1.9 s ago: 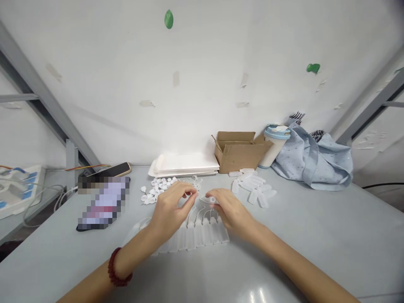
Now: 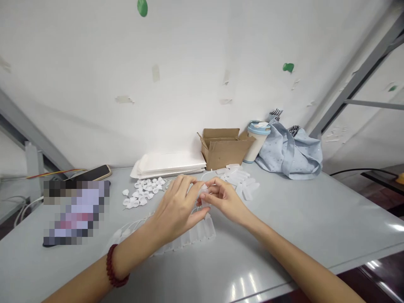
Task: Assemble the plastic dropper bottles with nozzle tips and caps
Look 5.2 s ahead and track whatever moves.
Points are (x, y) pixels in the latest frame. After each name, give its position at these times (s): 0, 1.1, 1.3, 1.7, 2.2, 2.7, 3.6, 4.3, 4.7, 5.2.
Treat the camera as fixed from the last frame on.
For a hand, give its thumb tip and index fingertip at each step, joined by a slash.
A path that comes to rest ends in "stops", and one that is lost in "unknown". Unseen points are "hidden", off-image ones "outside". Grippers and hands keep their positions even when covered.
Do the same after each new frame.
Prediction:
translucent dropper bottle: (203, 193) (216, 224) (216, 224) (215, 222) (214, 226) stops
translucent dropper bottle: hidden hidden hidden hidden (222, 183) (222, 186) (215, 187) (200, 189) (196, 196) (192, 198)
white nozzle tip with thin tether: (205, 184) (213, 204) (213, 204) (210, 207) (208, 210) stops
white nozzle tip with thin tether: hidden hidden hidden hidden hidden hidden hidden (191, 183) (190, 191) (187, 191)
left hand: (203, 202)/(206, 187) (221, 232)/(213, 217) (221, 232)/(212, 216) (218, 227)/(210, 207) (186, 195)/(189, 197) (185, 193)/(184, 197) (186, 189)/(185, 195) (192, 184)/(192, 187) (188, 195)/(194, 192) (186, 208)/(194, 198)
right hand: (201, 195)/(205, 188) (222, 180)/(223, 193) (221, 180)/(223, 193) (222, 176)/(222, 189) (228, 181)/(220, 179) (227, 182)/(221, 183) (215, 187)/(214, 181) (203, 192)/(198, 186) (199, 199)/(192, 186) (196, 202)/(193, 196)

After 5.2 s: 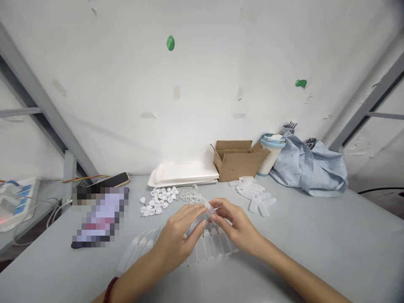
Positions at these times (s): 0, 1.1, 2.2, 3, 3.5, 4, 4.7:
translucent dropper bottle: (209, 210) (212, 221) (227, 207) (240, 234) (238, 242) (237, 245) (241, 241)
white nozzle tip with thin tether: (205, 204) (210, 201) (222, 188) (235, 215) (234, 215) (235, 217) (234, 224)
left hand: (203, 221)/(211, 211) (201, 220)/(209, 215) (227, 214)/(234, 196) (242, 243)/(245, 226) (243, 249)/(242, 236) (241, 255)/(244, 235) (204, 196)/(204, 199)
right hand: (213, 216)/(209, 208) (214, 224)/(207, 218) (233, 206)/(224, 202) (242, 184)/(235, 190) (245, 181)/(238, 190) (243, 181)/(237, 192) (252, 193)/(250, 192)

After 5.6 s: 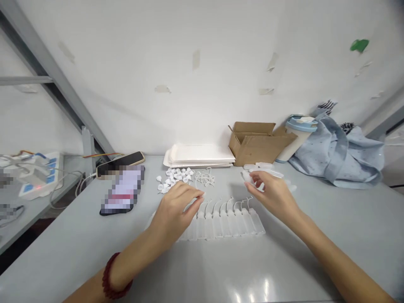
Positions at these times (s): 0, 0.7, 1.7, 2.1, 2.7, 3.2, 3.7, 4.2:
translucent dropper bottle: (248, 179) (220, 211) (227, 207) (227, 209) (196, 266) (152, 282) (146, 282) (145, 289)
white nozzle tip with thin tether: (203, 194) (216, 202) (224, 195) (224, 195) (201, 238) (162, 250) (160, 252) (161, 254)
left hand: (199, 198)/(205, 198) (211, 217)/(223, 211) (213, 224)/(228, 210) (220, 227)/(227, 209) (187, 274)/(202, 242) (141, 296)/(162, 260) (138, 296)/(159, 252) (187, 186)/(193, 186)
right hand: (248, 183)/(249, 179) (227, 216)/(221, 208) (229, 214)/(225, 201) (227, 215)/(224, 203) (237, 206)/(230, 203) (236, 198)/(231, 198) (254, 177)/(248, 183) (265, 168)/(262, 169)

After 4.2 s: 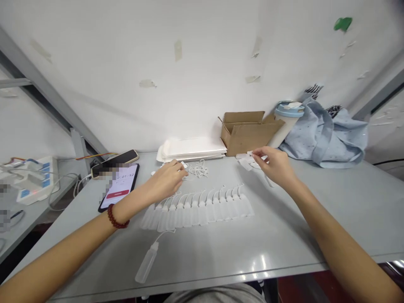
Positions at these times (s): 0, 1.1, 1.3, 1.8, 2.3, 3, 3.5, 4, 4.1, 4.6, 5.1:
translucent dropper bottle: (254, 157) (220, 182) (209, 209) (210, 205) (211, 203) (208, 212) (208, 213) (203, 223) (202, 224) (159, 270) (156, 271)
white nozzle tip with thin tether: hidden (190, 193) (200, 200) (201, 198) (205, 194) (200, 204) (207, 198) (205, 206) (203, 207) (166, 244) (162, 244)
left hand: (180, 179)/(186, 179) (191, 192)/(192, 194) (197, 200)/(199, 203) (196, 205)/(203, 200) (198, 212)/(210, 198) (201, 209)/(206, 214) (205, 224)/(211, 201) (192, 230)/(205, 214) (189, 234)/(204, 215) (139, 286)/(166, 252) (136, 287)/(162, 253)
right hand: (253, 156)/(250, 157) (225, 187)/(225, 190) (209, 217)/(212, 211) (209, 212)/(207, 201) (210, 210)/(200, 192) (209, 222)/(202, 204) (205, 217)/(204, 204) (205, 219)/(208, 211) (206, 217)/(208, 209) (217, 199)/(215, 200) (215, 200)/(213, 202)

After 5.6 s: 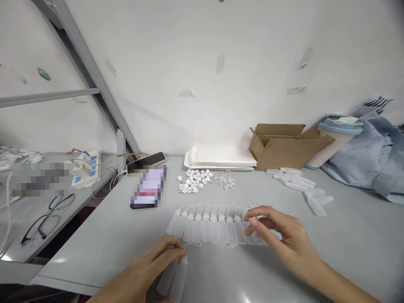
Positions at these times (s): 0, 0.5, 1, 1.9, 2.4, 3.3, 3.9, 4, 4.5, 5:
translucent dropper bottle: (179, 280) (183, 272) (188, 263) stops
translucent dropper bottle: hidden hidden hidden (283, 176) (281, 178) (280, 173) (248, 209) (248, 211) (245, 216) (247, 218)
white nozzle tip with thin tether: hidden hidden hidden (223, 174) (210, 182) (208, 182) (231, 205) (231, 206) (227, 207) (228, 210)
white nozzle tip with thin tether: hidden hidden hidden hidden (220, 190) (211, 198) hidden hidden hidden hidden
right hand: (252, 222)/(247, 220) (252, 221)/(247, 222) (283, 180)/(278, 182) (295, 184)/(278, 177) (291, 183)/(277, 181) (279, 182)/(274, 175) (257, 216)/(254, 210) (255, 218)/(253, 211) (251, 223)/(247, 216) (251, 224)/(247, 217)

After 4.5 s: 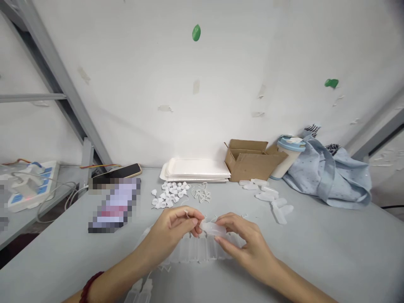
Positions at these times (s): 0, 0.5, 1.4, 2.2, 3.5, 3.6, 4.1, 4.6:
translucent dropper bottle: (214, 229) (216, 230) (216, 238) (218, 237) (168, 296) outside outside outside
white nozzle tip with thin tether: (197, 221) (197, 224) (201, 232) (209, 223) (175, 263) (168, 275) (165, 277) (164, 274)
left hand: (198, 219)/(204, 222) (204, 224)/(204, 228) (207, 238)/(209, 235) (204, 235)/(206, 223) outside/(175, 275) outside/(167, 288) outside outside/(160, 291)
right hand: (219, 236)/(215, 229) (220, 237)/(216, 229) (217, 247)/(215, 237) (219, 244)/(210, 222) (229, 228)/(228, 218) (226, 228)/(226, 219) (222, 229)/(222, 219) (220, 231)/(220, 221)

